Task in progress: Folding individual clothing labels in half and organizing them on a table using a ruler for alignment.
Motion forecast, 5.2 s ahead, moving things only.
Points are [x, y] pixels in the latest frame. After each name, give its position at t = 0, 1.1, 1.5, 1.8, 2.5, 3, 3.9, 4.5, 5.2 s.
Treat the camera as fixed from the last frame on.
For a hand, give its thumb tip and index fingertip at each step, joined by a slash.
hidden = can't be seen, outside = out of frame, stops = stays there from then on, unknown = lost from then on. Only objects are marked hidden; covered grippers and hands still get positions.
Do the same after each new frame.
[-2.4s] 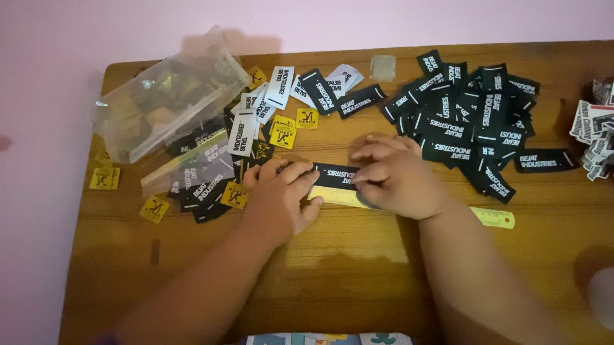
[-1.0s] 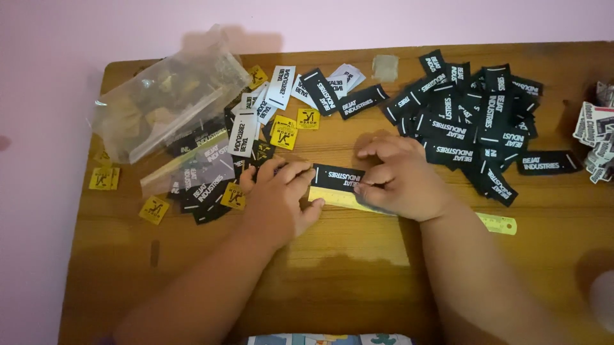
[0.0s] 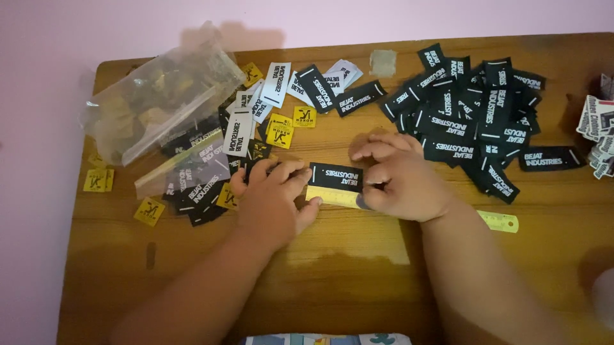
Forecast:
black woven clothing label with white lettering: [337, 177] [333, 158] [325, 160] [324, 161] [324, 161] [325, 160] [344, 158] [336, 178] [335, 178]
left hand: [317, 200]/[308, 172] [315, 201]/[319, 175] [315, 202]/[310, 177] [315, 202]/[308, 178] [320, 204]/[311, 189] [319, 204]/[306, 184] [314, 202]/[310, 172] [320, 202]/[319, 180] [317, 201]/[314, 182]
right hand: [357, 194]/[364, 193] [334, 204]/[330, 181] [333, 210]/[332, 192] [334, 211]/[332, 193] [335, 209]/[333, 194] [335, 208]/[334, 195] [346, 180]/[337, 175] [348, 185]/[349, 175] [344, 190]/[348, 174]

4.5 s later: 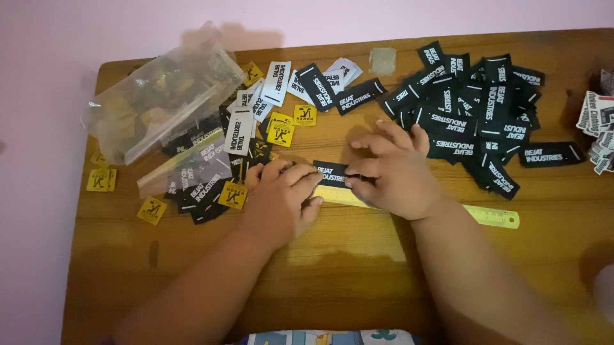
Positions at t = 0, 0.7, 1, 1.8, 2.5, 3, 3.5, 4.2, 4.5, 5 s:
black woven clothing label with white lettering: [337, 175] [335, 175] [336, 176] [335, 176] [333, 174] [333, 189] [335, 188] [332, 190] [327, 194] [327, 184]
left hand: [320, 199]/[320, 178] [318, 198]/[314, 180] [320, 199]/[315, 177] [319, 200]/[313, 177] [320, 194]/[311, 174] [317, 188]/[307, 161] [320, 192]/[320, 185] [319, 191]/[320, 181] [316, 181]/[319, 195] [305, 182]/[314, 182]
right hand: [348, 182]/[349, 172] [344, 188]/[349, 171] [353, 180]/[356, 167] [352, 176]/[360, 168] [345, 181]/[350, 167] [339, 185]/[349, 172] [335, 185]/[337, 180] [338, 184]/[334, 179] [336, 187]/[337, 186] [348, 180]/[351, 175]

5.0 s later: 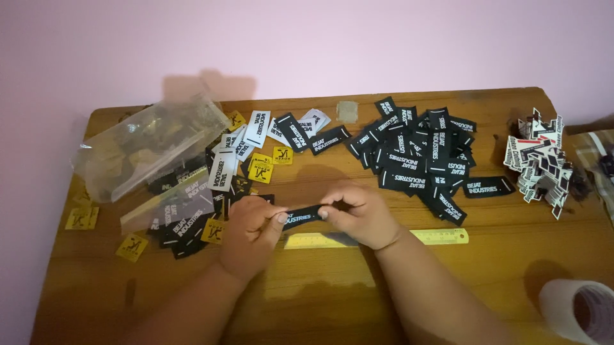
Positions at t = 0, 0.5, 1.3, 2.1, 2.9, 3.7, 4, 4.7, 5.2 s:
left hand: [281, 214]/[290, 214] [283, 203]/[288, 216] [305, 233]/[304, 229] [284, 217]/[282, 229] [289, 216]/[287, 230] [277, 212]/[277, 208] [278, 210]/[278, 205] [293, 222]/[289, 214] [290, 235]/[292, 237]
right hand: [320, 212]/[322, 208] [322, 203]/[319, 200] [306, 220]/[305, 224] [305, 229]/[306, 211] [308, 223]/[307, 219] [317, 208]/[315, 209] [320, 202]/[317, 198] [317, 206]/[318, 211] [305, 229]/[304, 226]

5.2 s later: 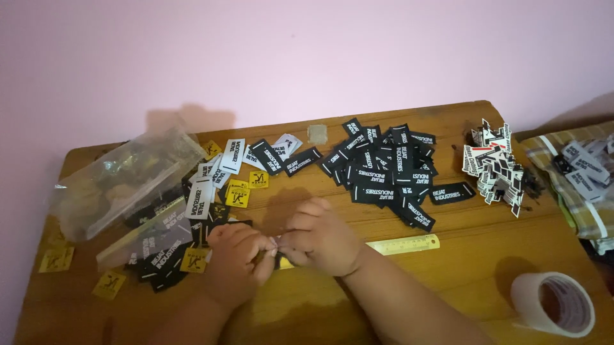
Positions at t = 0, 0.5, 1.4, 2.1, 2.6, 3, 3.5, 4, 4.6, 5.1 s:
black woven clothing label with white lettering: [276, 241] [279, 249] [279, 251] [269, 233] [277, 245] [275, 231] [280, 229] [279, 248] [267, 228] [279, 243]
left hand: [268, 256]/[269, 258] [272, 253]/[269, 245] [274, 248]/[272, 258] [252, 229]/[252, 231] [271, 249]/[273, 245] [267, 240]/[267, 238] [269, 242]/[269, 251] [277, 250]/[275, 247] [244, 226]/[244, 234] [273, 246]/[275, 247]
right hand: [279, 247]/[278, 245] [279, 244]/[284, 246] [281, 246]/[283, 248] [294, 231]/[289, 230] [282, 241]/[280, 243] [283, 236]/[284, 241] [279, 244]/[279, 238] [289, 235]/[286, 248] [290, 227]/[292, 227] [280, 242]/[284, 243]

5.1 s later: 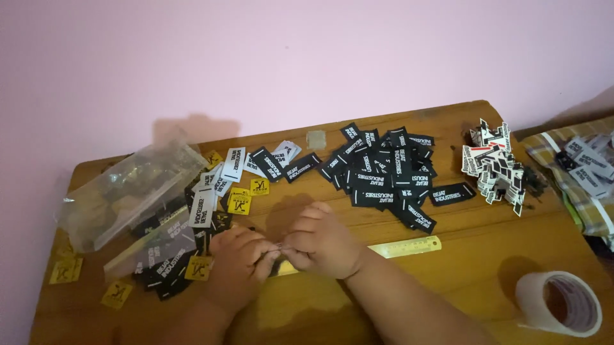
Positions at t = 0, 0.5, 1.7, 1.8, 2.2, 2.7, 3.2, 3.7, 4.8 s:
black woven clothing label with white lettering: [280, 248] [277, 247] [280, 245] [278, 250] [276, 246] [270, 238] [281, 251] [281, 262] [281, 252]
left hand: [275, 252]/[276, 253] [266, 248]/[266, 256] [266, 250]/[268, 246] [276, 258]/[276, 252] [266, 246]/[267, 257] [248, 234]/[248, 232] [272, 254]/[277, 251] [275, 255]/[276, 253] [275, 253]/[272, 266]
right hand: [281, 248]/[284, 248] [284, 242]/[285, 242] [285, 240]/[284, 240] [285, 247]/[285, 249] [283, 247]/[285, 247] [289, 235]/[293, 239] [279, 256]/[280, 243] [278, 251]/[280, 253] [278, 253]/[279, 255]

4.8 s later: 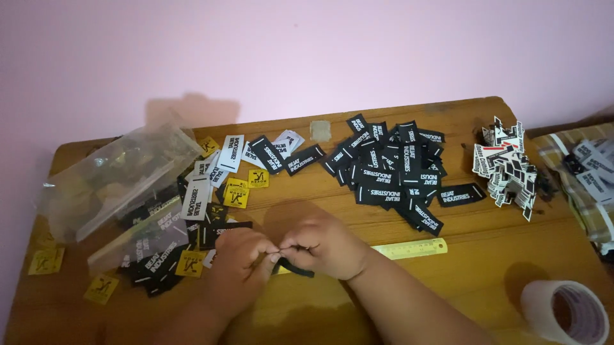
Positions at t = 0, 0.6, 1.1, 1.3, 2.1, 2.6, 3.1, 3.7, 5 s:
black woven clothing label with white lettering: [281, 251] [269, 235] [280, 249] [279, 244] [277, 248] [278, 243] [278, 254] [274, 242] [277, 244]
left hand: [275, 252]/[271, 266] [241, 234]/[245, 231] [271, 247]/[271, 258] [271, 244]/[268, 258] [265, 249]/[267, 253] [272, 247]/[270, 261] [269, 253]/[269, 260] [265, 247]/[267, 234] [269, 251]/[268, 257]
right hand: [278, 253]/[280, 255] [289, 236]/[290, 240] [280, 254]/[281, 239] [284, 243]/[285, 243] [283, 245]/[286, 247] [282, 248]/[280, 246] [280, 254]/[281, 252] [287, 245]/[287, 248] [283, 249]/[280, 242]

